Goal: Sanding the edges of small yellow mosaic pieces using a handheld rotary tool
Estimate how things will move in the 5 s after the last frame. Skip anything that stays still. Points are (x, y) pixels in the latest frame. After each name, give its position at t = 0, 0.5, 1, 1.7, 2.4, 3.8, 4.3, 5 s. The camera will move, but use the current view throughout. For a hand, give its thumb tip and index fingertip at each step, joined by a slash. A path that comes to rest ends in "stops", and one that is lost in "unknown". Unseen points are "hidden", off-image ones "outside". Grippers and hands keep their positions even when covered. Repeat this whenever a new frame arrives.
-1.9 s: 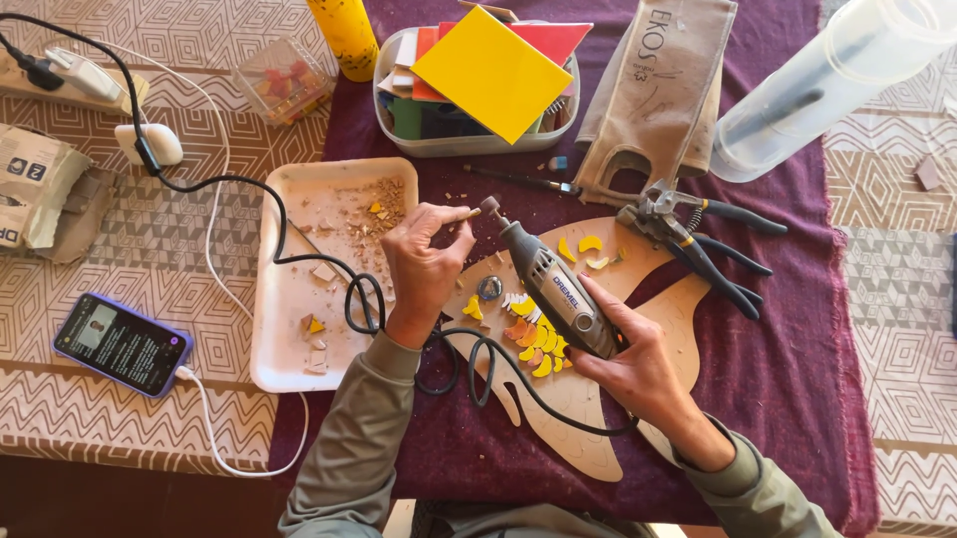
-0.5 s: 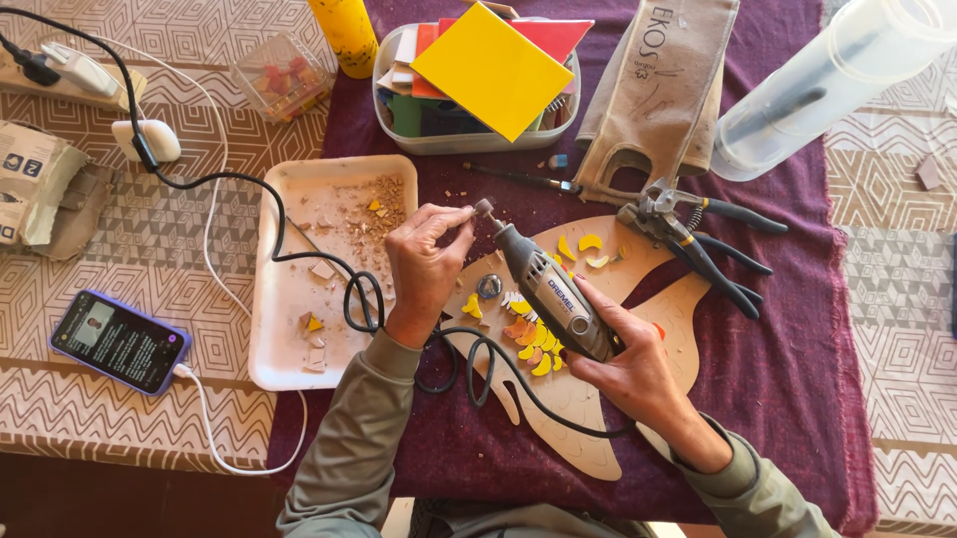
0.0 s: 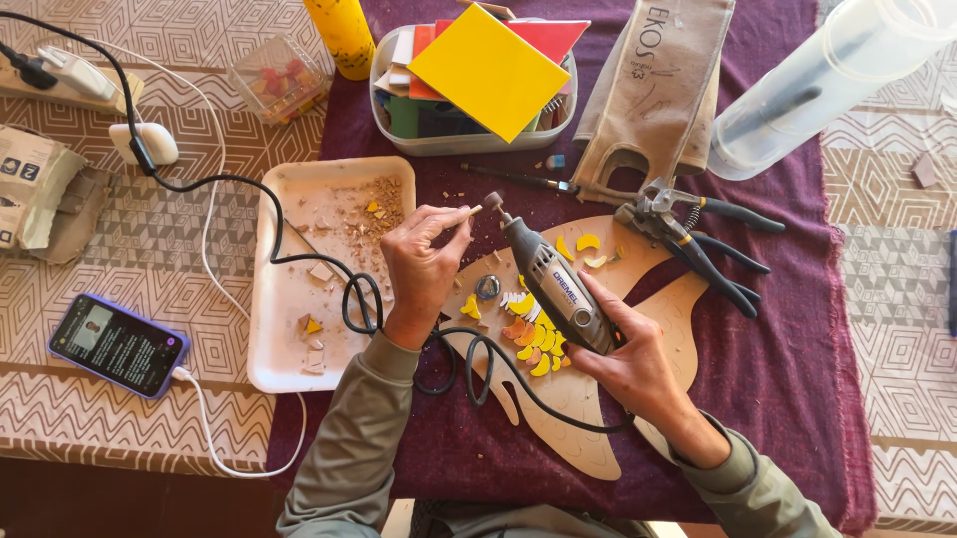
left hand: (473, 216)/(476, 211) (469, 226)/(426, 175) (469, 221)/(431, 172) (466, 217)/(458, 198) (473, 214)/(470, 216) (467, 218)/(457, 215) (477, 221)/(463, 217) (475, 224)/(464, 221)

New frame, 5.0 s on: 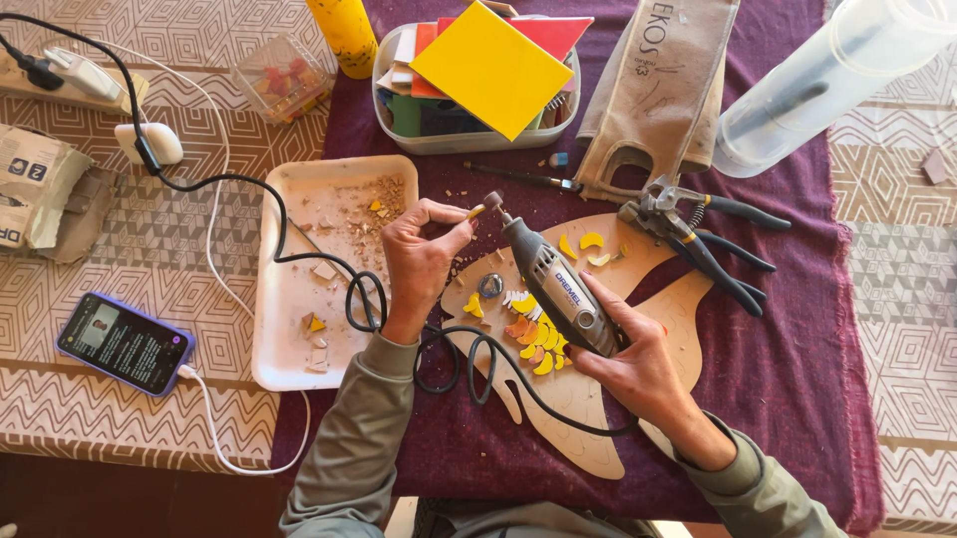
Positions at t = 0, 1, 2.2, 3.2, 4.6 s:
gray Dremel rotary tool: (561, 285) (557, 290) (613, 239) (634, 229) (564, 285)
small yellow crescent mosaic piece: (476, 211) (477, 213) (496, 209) (549, 225) (565, 231)
left hand: (475, 221)/(464, 219) (475, 220)/(472, 224) (494, 214)/(503, 198) (538, 253)/(543, 240) (482, 208)/(443, 210)
right hand: (566, 349)/(579, 274) (567, 348)/(578, 273) (597, 317)/(631, 245) (624, 311)/(662, 242) (565, 352)/(581, 279)

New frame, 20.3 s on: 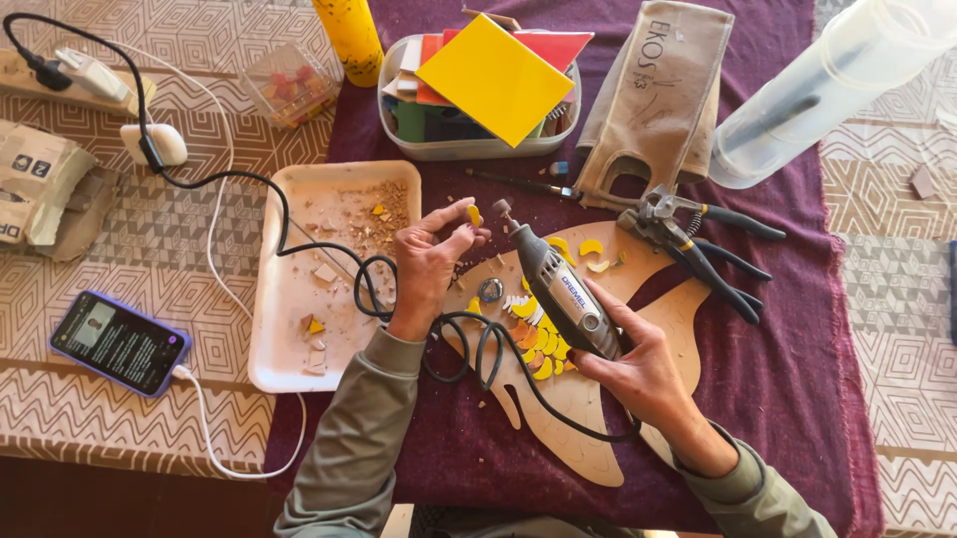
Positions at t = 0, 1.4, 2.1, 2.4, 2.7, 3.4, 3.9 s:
left hand: (477, 227)/(473, 202) (469, 213)/(462, 201) (473, 220)/(471, 213) (475, 222)/(476, 218) (473, 223)/(477, 219) (475, 230)/(455, 206) (472, 231)/(438, 199)

